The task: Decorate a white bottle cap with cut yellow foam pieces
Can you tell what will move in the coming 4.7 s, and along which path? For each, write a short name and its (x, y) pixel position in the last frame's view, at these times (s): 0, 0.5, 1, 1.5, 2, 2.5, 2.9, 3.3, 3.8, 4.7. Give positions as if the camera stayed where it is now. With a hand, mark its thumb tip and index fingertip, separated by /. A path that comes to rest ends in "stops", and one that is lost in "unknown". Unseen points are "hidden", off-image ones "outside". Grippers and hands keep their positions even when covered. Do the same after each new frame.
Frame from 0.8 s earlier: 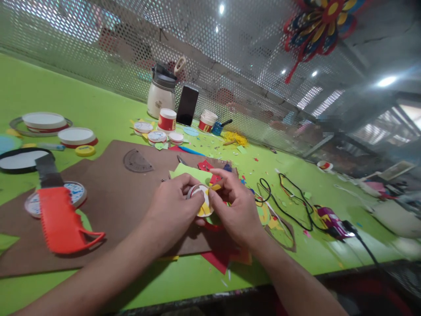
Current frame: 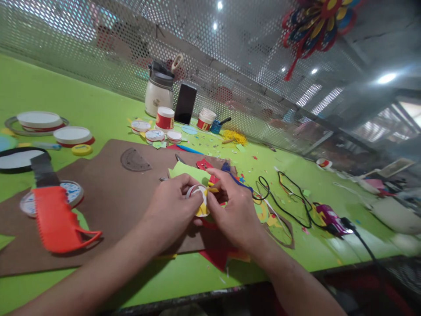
white bottle cap: (199, 201) (198, 195) (193, 188) (195, 188) (187, 181) (188, 174) (190, 174) (183, 178) (182, 184) (183, 186)
blue hot glue gun: (228, 171) (228, 171) (228, 171) (228, 171) (231, 178) (226, 177) (228, 175) (251, 157) (238, 188) (228, 191)
folded yellow foam strip: (208, 189) (209, 186) (205, 181) (204, 183) (200, 178) (198, 177) (198, 179) (191, 183) (193, 189) (192, 192)
left hand: (206, 193)/(205, 193) (207, 190)/(205, 190) (202, 181)/(195, 173) (206, 183)/(202, 177) (201, 176)/(197, 170) (198, 173)/(197, 165) (201, 173)/(200, 170) (197, 171)/(196, 172) (192, 172)/(187, 177) (189, 179)/(186, 179)
right hand: (210, 194)/(206, 171) (222, 181)/(219, 169) (210, 194)/(206, 194) (198, 200)/(201, 203) (236, 169)/(230, 169) (234, 187)/(229, 178) (234, 185)/(231, 177) (248, 171)/(239, 170) (237, 206)/(230, 191) (230, 207)/(225, 194)

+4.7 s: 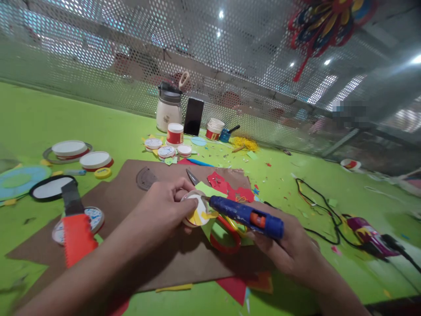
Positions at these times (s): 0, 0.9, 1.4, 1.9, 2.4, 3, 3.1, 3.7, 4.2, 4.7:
white bottle cap: (197, 209) (197, 209) (197, 209) (197, 210) (192, 197) (198, 202) (199, 203) (201, 208) (205, 208) (205, 208)
blue hot glue gun: (245, 215) (245, 215) (245, 216) (248, 217) (242, 185) (233, 182) stops
folded yellow foam strip: (207, 215) (207, 215) (207, 215) (208, 215) (203, 203) (209, 207) (210, 207) (208, 211) (211, 205) (210, 202)
left hand: (202, 201)/(200, 201) (200, 204)/(199, 203) (202, 203)/(199, 204) (203, 201)/(199, 203) (203, 191)/(198, 189) (209, 194)/(203, 190) (209, 195)/(203, 190) (212, 201)/(208, 199) (212, 215)/(212, 199) (211, 213)/(212, 196)
right hand: (248, 233)/(241, 219) (249, 234)/(242, 218) (249, 236)/(242, 216) (252, 236)/(245, 213) (246, 196)/(240, 181) (233, 212)/(228, 207) (223, 219)/(222, 208) (210, 217)/(212, 217) (212, 212)/(215, 217) (215, 210)/(216, 215)

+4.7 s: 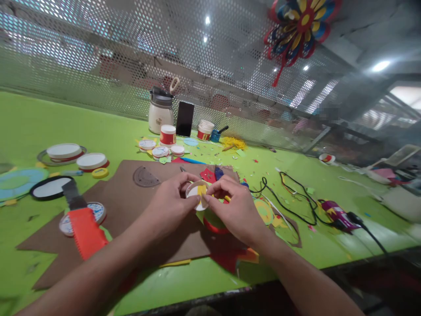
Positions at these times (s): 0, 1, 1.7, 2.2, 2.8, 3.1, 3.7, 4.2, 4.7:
folded yellow foam strip: (203, 190) (223, 177) (220, 181) (215, 179) (209, 187) stops
left hand: (204, 198)/(204, 186) (209, 195)/(205, 184) (209, 199)/(208, 187) (207, 203)/(206, 192) stops
right hand: (207, 196)/(208, 199) (222, 181)/(223, 179) (221, 182)/(223, 183) (220, 178)/(218, 181) (211, 189)/(212, 189) (212, 188)/(213, 190) (211, 188)/(215, 190) (211, 189)/(214, 190) (208, 190)/(212, 192)

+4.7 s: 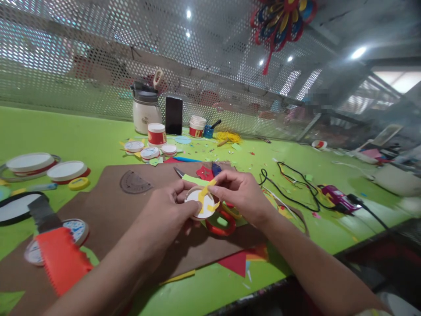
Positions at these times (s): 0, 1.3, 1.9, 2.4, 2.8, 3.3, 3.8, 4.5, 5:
white bottle cap: (201, 203) (202, 207) (203, 209) (203, 211) (204, 211) (204, 212) (202, 209) stops
folded yellow foam strip: (207, 187) (207, 193) (208, 196) (209, 198) (210, 200) (208, 203) (206, 202) stops
left hand: (208, 205)/(205, 195) (200, 213)/(205, 200) (200, 217)/(205, 203) (201, 218)/(207, 206) (199, 219)/(206, 206) (200, 220)/(206, 207) (200, 216)/(205, 205) (204, 213)/(207, 201) (203, 216)/(207, 199)
right hand: (206, 190)/(211, 191) (208, 197)/(209, 195) (211, 200)/(207, 202) (211, 200)/(208, 206) (213, 201)/(210, 207) (209, 202)/(210, 208) (212, 199)/(212, 205) (210, 197)/(213, 201) (211, 197)/(214, 200)

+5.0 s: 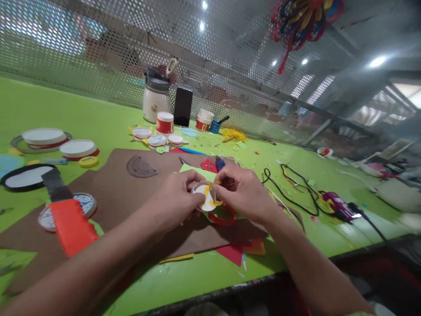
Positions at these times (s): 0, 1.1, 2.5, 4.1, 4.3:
white bottle cap: (207, 196) (205, 197) (207, 200) (203, 184) (204, 182)
folded yellow foam strip: (210, 188) (210, 188) (211, 191) (208, 182) (210, 179)
right hand: (215, 187)/(217, 190) (215, 188)/(216, 191) (215, 191)/(213, 198) (210, 186)/(210, 189) (210, 184)/(210, 186)

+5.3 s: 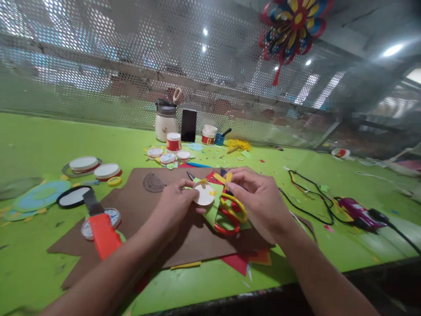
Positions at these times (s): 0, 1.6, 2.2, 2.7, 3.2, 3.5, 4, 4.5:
white bottle cap: hidden (195, 199) (196, 197) (194, 196) (196, 194) (197, 193) (196, 188) (195, 177)
folded yellow foam strip: (223, 178) (214, 190) (218, 187) (218, 186) (219, 185) (222, 183) (227, 180) (223, 180)
right hand: (227, 185)/(226, 188) (217, 195)/(217, 200) (218, 193)/(219, 197) (219, 192)/(221, 196) (219, 189)/(221, 194) (223, 187)/(224, 192) (228, 186)/(228, 190) (225, 185)/(224, 191)

